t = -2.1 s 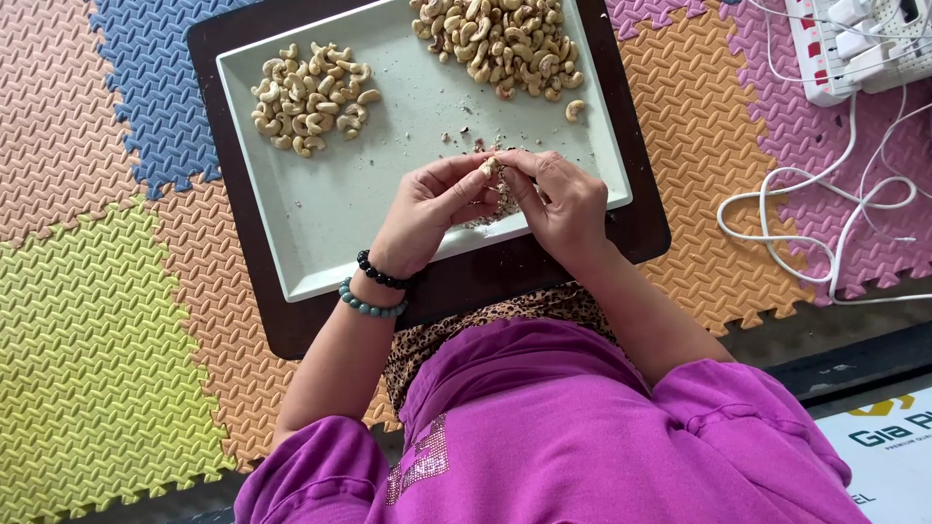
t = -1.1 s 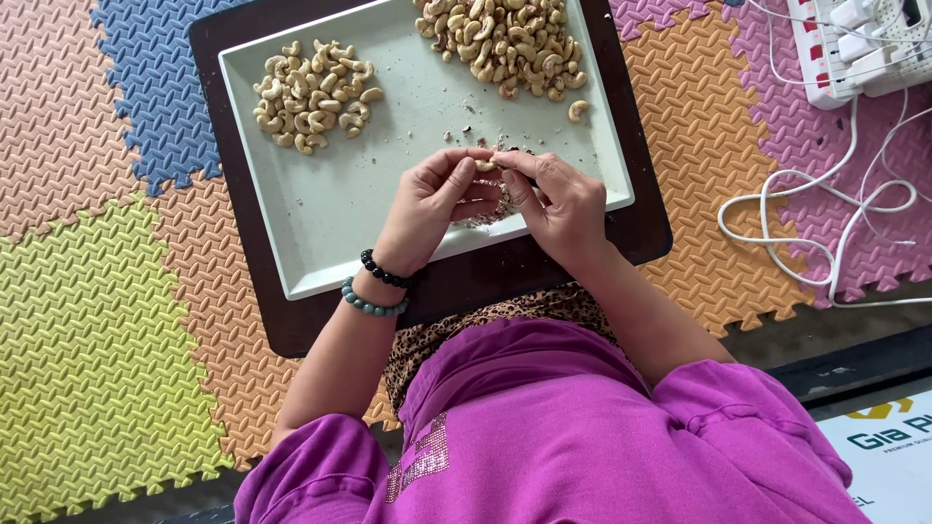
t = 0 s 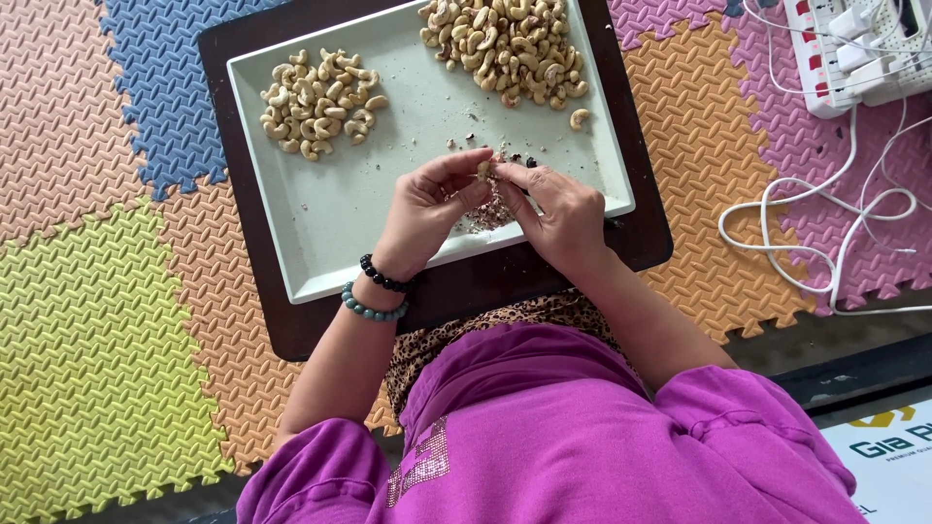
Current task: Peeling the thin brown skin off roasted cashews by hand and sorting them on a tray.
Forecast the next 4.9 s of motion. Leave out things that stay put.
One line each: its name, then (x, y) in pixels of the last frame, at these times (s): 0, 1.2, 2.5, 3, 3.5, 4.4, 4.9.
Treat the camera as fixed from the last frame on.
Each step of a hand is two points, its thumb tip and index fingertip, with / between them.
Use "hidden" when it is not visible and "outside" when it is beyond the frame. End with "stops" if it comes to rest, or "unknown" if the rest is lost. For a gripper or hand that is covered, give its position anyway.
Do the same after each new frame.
left hand: (485, 186)/(482, 151) (490, 187)/(481, 156) (480, 181)/(475, 151) (465, 164)/(469, 144) (480, 180)/(478, 155) stops

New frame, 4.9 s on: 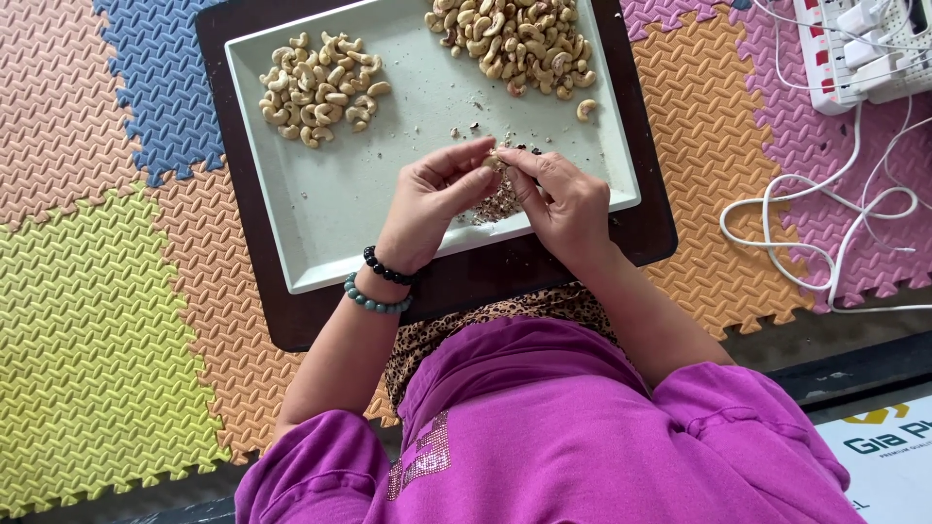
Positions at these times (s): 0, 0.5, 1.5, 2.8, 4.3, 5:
left hand: (490, 170)/(488, 142) (493, 173)/(490, 143) (476, 158)/(480, 140) (485, 161)/(497, 159) (472, 147)/(476, 165) (475, 150)/(479, 169)

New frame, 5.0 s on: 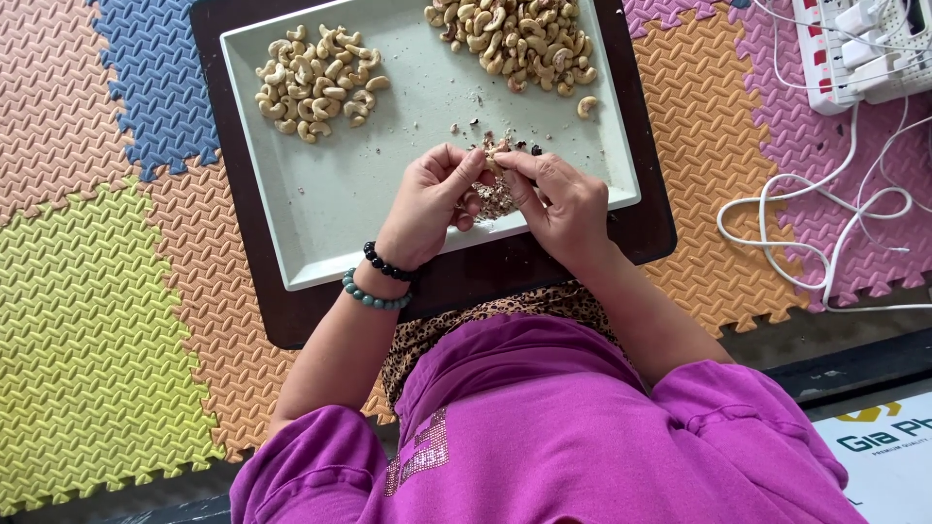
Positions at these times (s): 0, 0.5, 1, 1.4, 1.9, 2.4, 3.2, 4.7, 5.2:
cashew nut: (489, 157) (460, 146) hidden hidden hidden hidden hidden hidden hidden
small black-handled knife: (536, 189) (545, 186) (536, 199) (539, 215) (546, 208) (539, 186) stops
left hand: (475, 149)/(479, 169) (464, 142)/(455, 148) (401, 57)/(402, 55) (502, 97)/(507, 97) (486, 152)/(489, 141) (484, 162)/(485, 127) (506, 183)/(494, 149) (504, 178)/(492, 145) (495, 171)/(492, 144)
right hand: (505, 170)/(496, 160) (515, 169)/(508, 159) (498, 184)/(490, 171) (480, 233)/(468, 227) (491, 210)/(478, 201) (508, 167)/(498, 152) (507, 168)/(504, 151) (506, 172)/(502, 160) (508, 170)/(503, 149)

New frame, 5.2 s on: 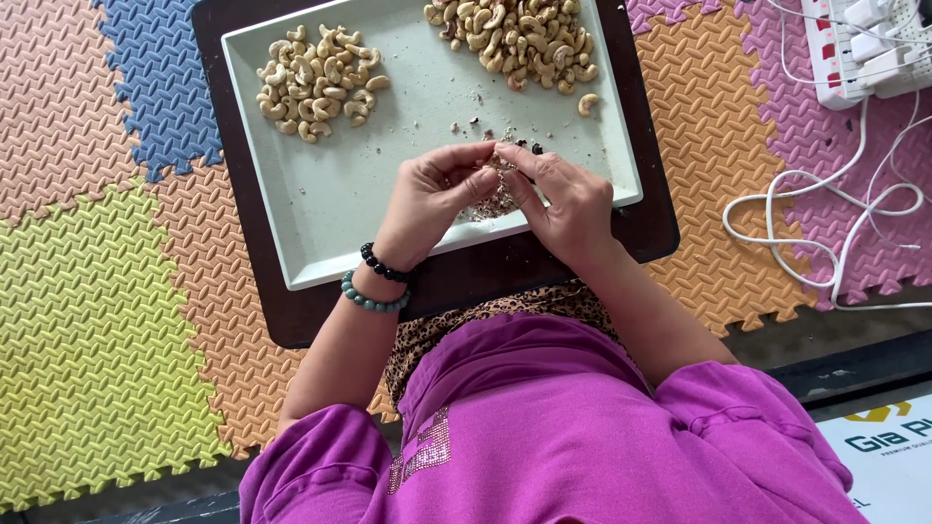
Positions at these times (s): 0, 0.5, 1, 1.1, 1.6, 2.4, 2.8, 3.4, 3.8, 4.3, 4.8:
left hand: (493, 173)/(490, 146) (485, 169)/(491, 158) (488, 172)/(482, 151) (485, 170)/(479, 150) (476, 159)/(477, 143) (486, 167)/(488, 157) (486, 163)/(486, 154) (478, 159)/(486, 141) stops

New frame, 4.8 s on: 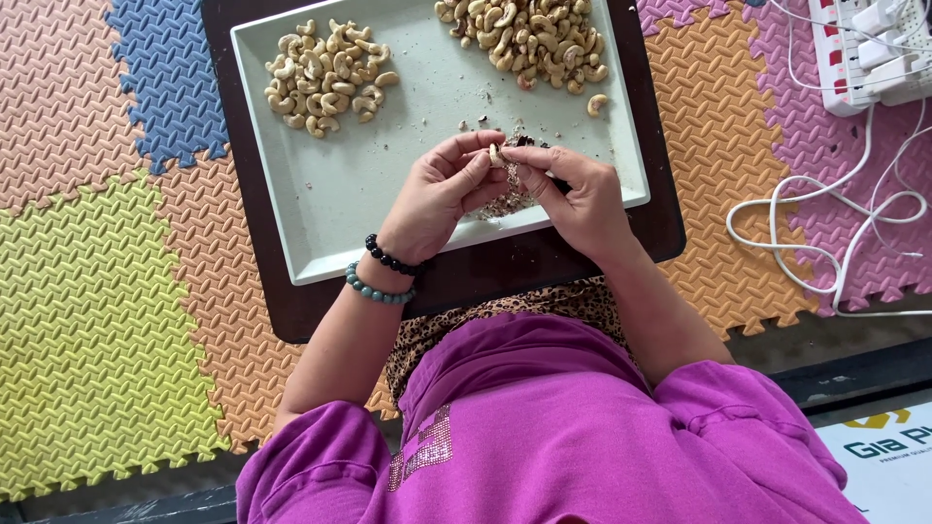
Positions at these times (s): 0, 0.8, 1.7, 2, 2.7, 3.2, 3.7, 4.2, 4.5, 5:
cashew nut: (494, 154) (498, 154) (496, 156) (500, 149) (501, 151) (472, 134) hidden hidden hidden hidden
cashew nut: (596, 103) (596, 103) (596, 103) (596, 103) (596, 103) (596, 103) (596, 103) (602, 99) (500, 115) (485, 153)
small black-handled knife: (555, 180) (546, 179) (545, 178) (546, 178) (548, 180) (549, 181) (555, 202) (553, 209) (551, 197) (537, 188)
left hand: (484, 155)/(496, 136) (509, 173)/(494, 140) (484, 150)/(495, 137) (486, 158)/(499, 142) (491, 159)/(497, 146) (460, 140)/(465, 127) (506, 68)/(513, 73) (584, 111)/(595, 94) (489, 123)/(496, 106) (477, 160)/(483, 142)
right hand: (512, 167)/(502, 154) (513, 166)/(510, 146) (518, 162)/(511, 148) (518, 160)/(511, 147) (520, 158)/(512, 147) (520, 163)/(511, 154) (494, 198)/(487, 193) (493, 216)/(489, 208) (505, 183)/(496, 175) (504, 173)/(494, 160)

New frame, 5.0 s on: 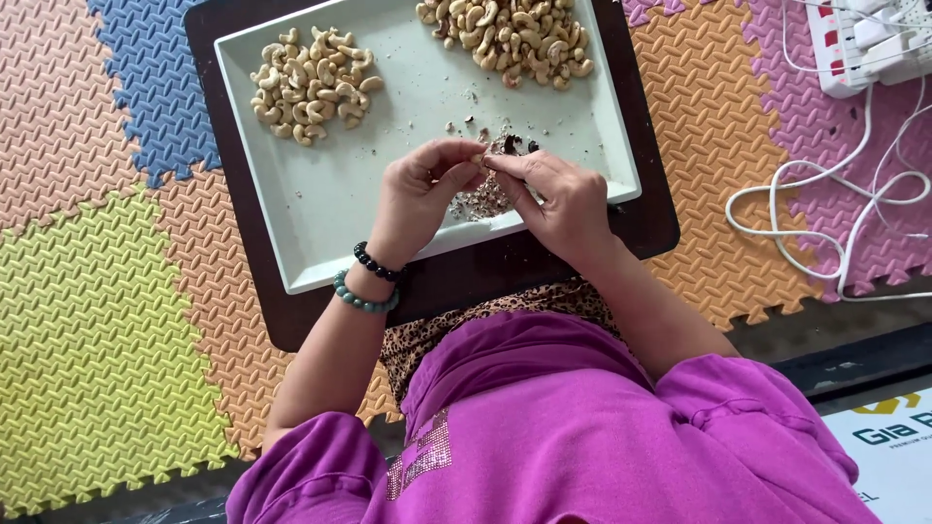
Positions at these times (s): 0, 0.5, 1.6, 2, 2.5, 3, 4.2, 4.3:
left hand: (473, 165)/(478, 147) (473, 162)/(485, 148) (492, 180)/(482, 136) (495, 187)/(486, 147) (484, 175)/(485, 154) stops

